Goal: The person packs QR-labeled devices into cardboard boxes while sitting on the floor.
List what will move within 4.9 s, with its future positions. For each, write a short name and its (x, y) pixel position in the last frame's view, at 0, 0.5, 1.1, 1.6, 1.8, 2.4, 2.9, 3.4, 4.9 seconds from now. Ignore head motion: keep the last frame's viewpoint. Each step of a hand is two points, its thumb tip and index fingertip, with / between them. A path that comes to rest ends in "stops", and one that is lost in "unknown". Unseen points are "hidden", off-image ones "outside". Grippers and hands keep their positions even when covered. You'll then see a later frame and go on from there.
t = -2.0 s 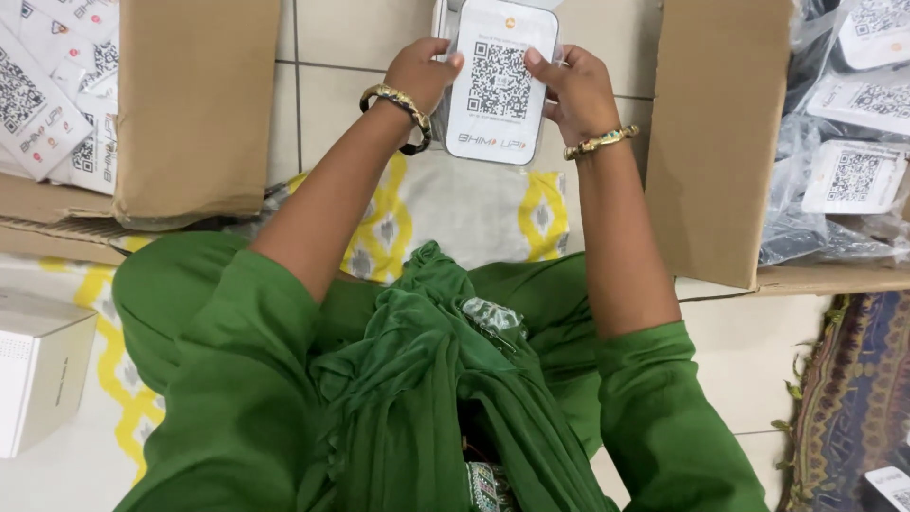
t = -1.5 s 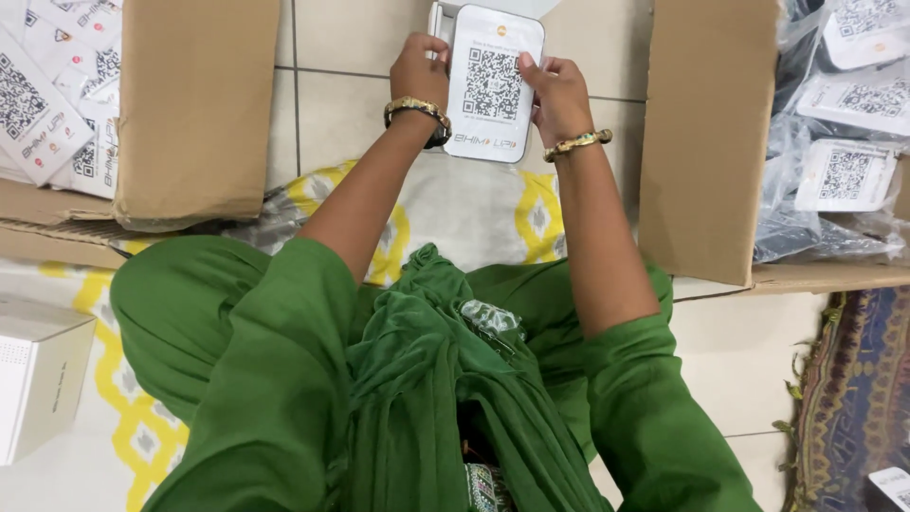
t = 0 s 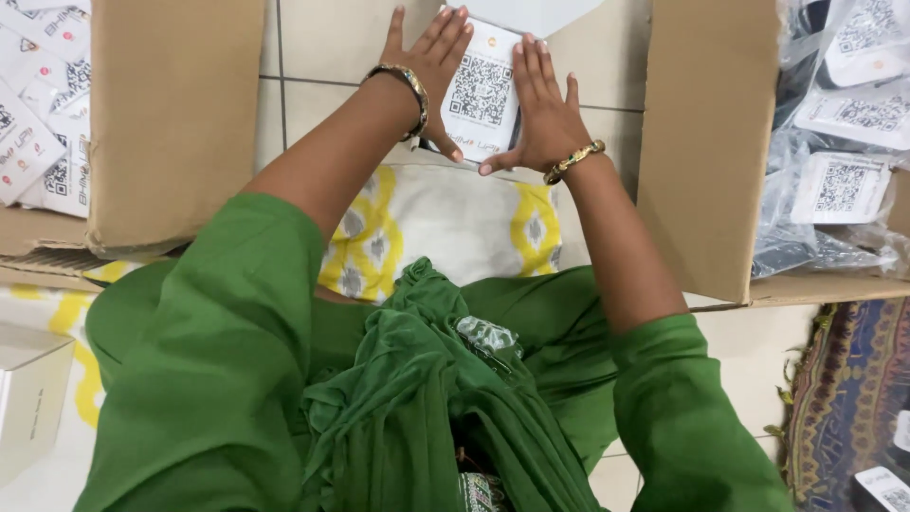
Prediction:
white product box with flap lid: (479, 94) (479, 94) (479, 94) (479, 94) (479, 94) (479, 94) (479, 94) (479, 94) (506, 104)
white QR code card packet: hidden hidden hidden hidden hidden (200, 2) (484, 91) (485, 90) (485, 130)
left hand: (448, 165)/(468, 24) (459, 152)/(475, 25) (435, 105)/(421, 39) outside/(2, 63) outside/(41, 104) (153, 33)/(144, 24) (434, 118)/(435, 81) (480, 155)/(488, 100) (451, 85)/(465, 37)
right hand: (482, 185)/(520, 49) (487, 126)/(533, 62) (485, 106)/(523, 57) (44, 86)/(82, 84) (111, 99)/(129, 70) outside (507, 121)/(523, 115) (609, 33)/(559, 49) (596, 64)/(572, 56)

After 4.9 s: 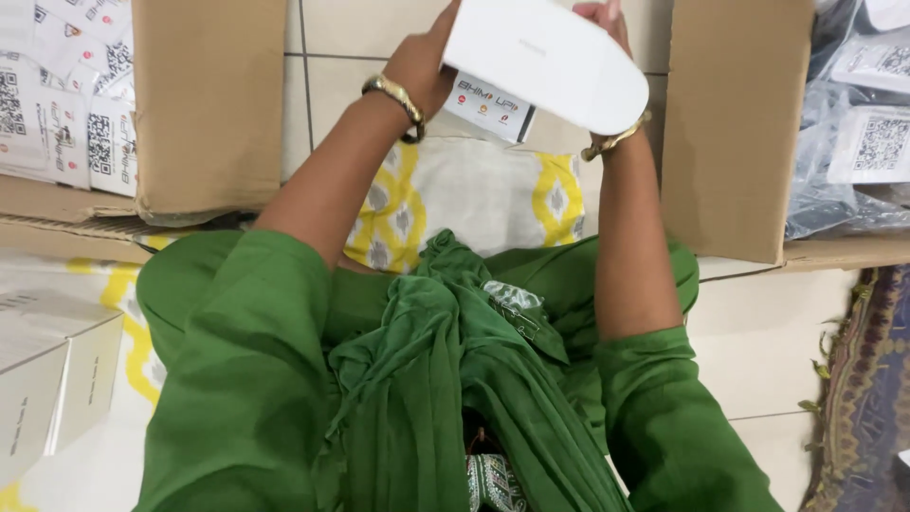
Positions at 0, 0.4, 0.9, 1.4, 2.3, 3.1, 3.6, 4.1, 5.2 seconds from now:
white product box with flap lid: (509, 74) (497, 73) (478, 74) (465, 102) (463, 87) (455, 103) (444, 57) (440, 39) hidden
left hand: (451, 56)/(462, 4) (378, 88)/(384, 27) (429, 97)/(413, 62) (424, 81)/(406, 52) (410, 15)/(402, 66) (392, 68)/outside (386, 113)/(380, 64) (380, 144)/(408, 93) outside
right hand: (602, 24)/(577, 19) (535, 93)/(557, 52) (489, 145)/(515, 104) (508, 130)/(522, 110) (564, 20)/(541, 24) (534, 58)/(526, 37) (465, 132)/(487, 65) (447, 158)/(443, 90) (57, 272)/(11, 261)

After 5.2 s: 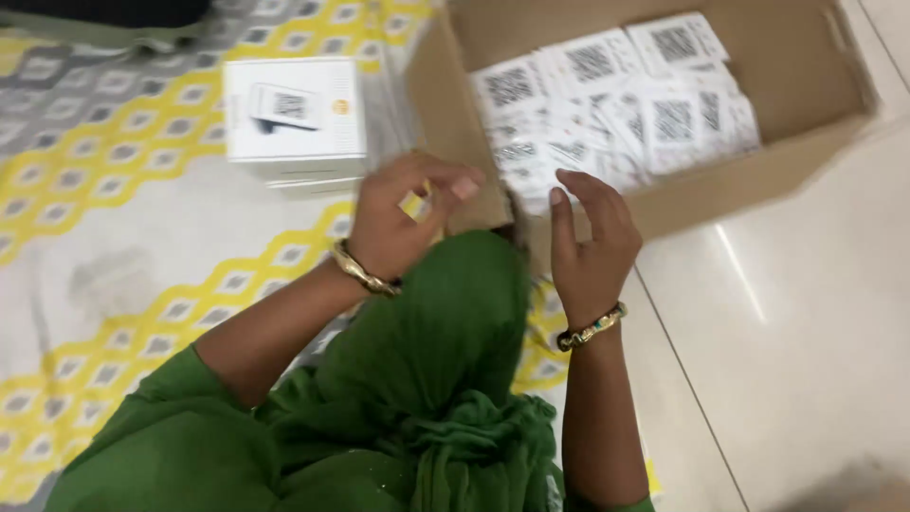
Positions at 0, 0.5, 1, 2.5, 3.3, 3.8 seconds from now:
white product box with flap lid: (291, 114) (333, 126) (351, 113) (686, 340) (701, 359) (685, 362)
left hand: (468, 192)/(470, 180) (260, 74)/(260, 74) (270, 125)/(275, 123) (639, 310)/(637, 303) (651, 340)/(630, 331) (637, 339)/(633, 337)
right hand: (565, 187)/(568, 168) (350, 170)/(369, 196) (361, 166)/(380, 161) (674, 400)/(676, 408) (683, 432)/(694, 430) (622, 426)/(690, 404)

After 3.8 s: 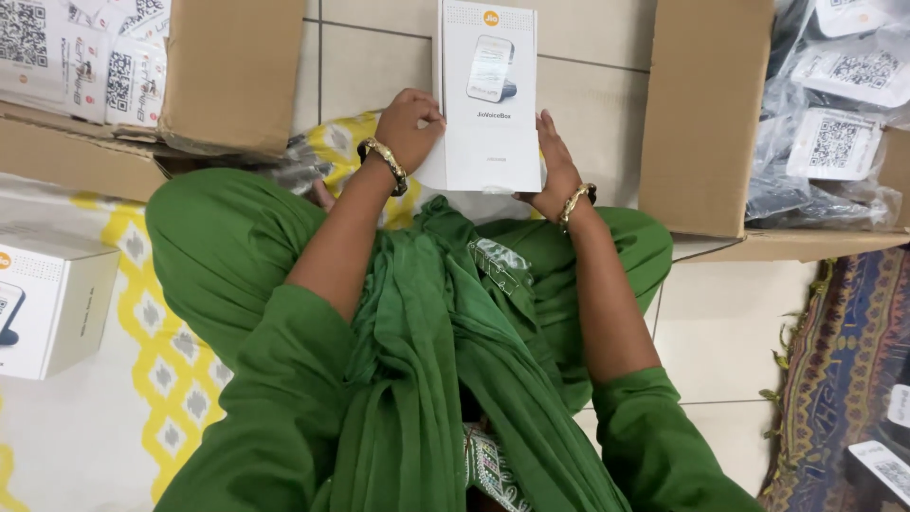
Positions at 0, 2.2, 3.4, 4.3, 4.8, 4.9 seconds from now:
white product box with flap lid: (489, 88) (470, 106) (458, 121) stops
white QR-labeled device: hidden hidden hidden (886, 278) (519, 200) (487, 166)
left hand: (440, 121)/(438, 122) (450, 154)/(400, 61) (717, 186)/(735, 158) (884, 264)/(869, 230) (492, 144)/(489, 160) (445, 123)/(451, 132)

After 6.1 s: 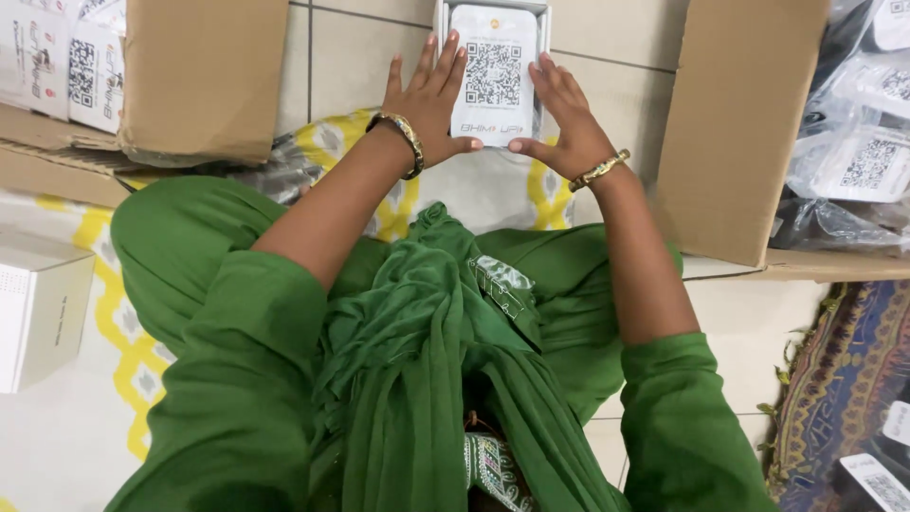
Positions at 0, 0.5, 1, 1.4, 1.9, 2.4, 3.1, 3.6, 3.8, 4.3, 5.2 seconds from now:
white product box with flap lid: (492, 71) (492, 71) (492, 71) (492, 71) (492, 71) (492, 71) (492, 71) (492, 71) (492, 71) (472, 95) (490, 77)
white QR-labeled device: (492, 75) (485, 85) (444, 92) (444, 92) (444, 92) (444, 92) (444, 92) hidden hidden hidden hidden
white QR code card packet: hidden hidden hidden outside outside outside (487, 121) (481, 118) (467, 108) (457, 100) (457, 159)
left hand: (478, 153)/(458, 54) (485, 146)/(471, 60) outside outside outside outside (461, 132)/(454, 105) (450, 121)/(479, 60) (488, 154)/(476, 77) (494, 149)/(475, 74) (447, 76)/(443, 65)
right hand: (512, 150)/(531, 67) (496, 126)/(512, 64) outside (39, 62)/(77, 25) (73, 60)/(70, 15) (53, 46)/outside (537, 126)/(546, 97) (514, 127)/(533, 90) (529, 71)/(541, 48) outside/(583, 3) (599, 19)/(549, 23)

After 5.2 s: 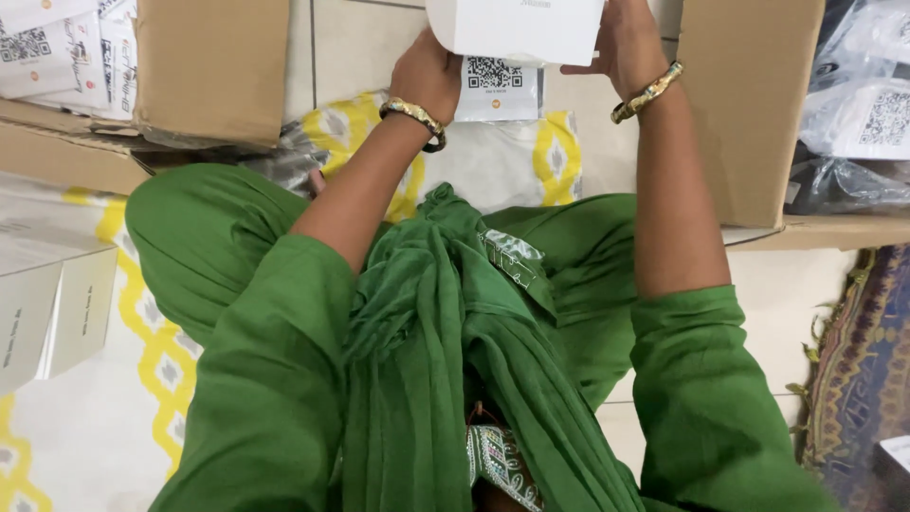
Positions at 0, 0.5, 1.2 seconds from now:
white product box with flap lid: (509, 43) (518, 58) (506, 70)
left hand: (460, 49)/(455, 37) (447, 94)/(440, 39) (460, 110)/(452, 45)
right hand: outside (582, 80)/(578, 26) (565, 98)/(569, 33)

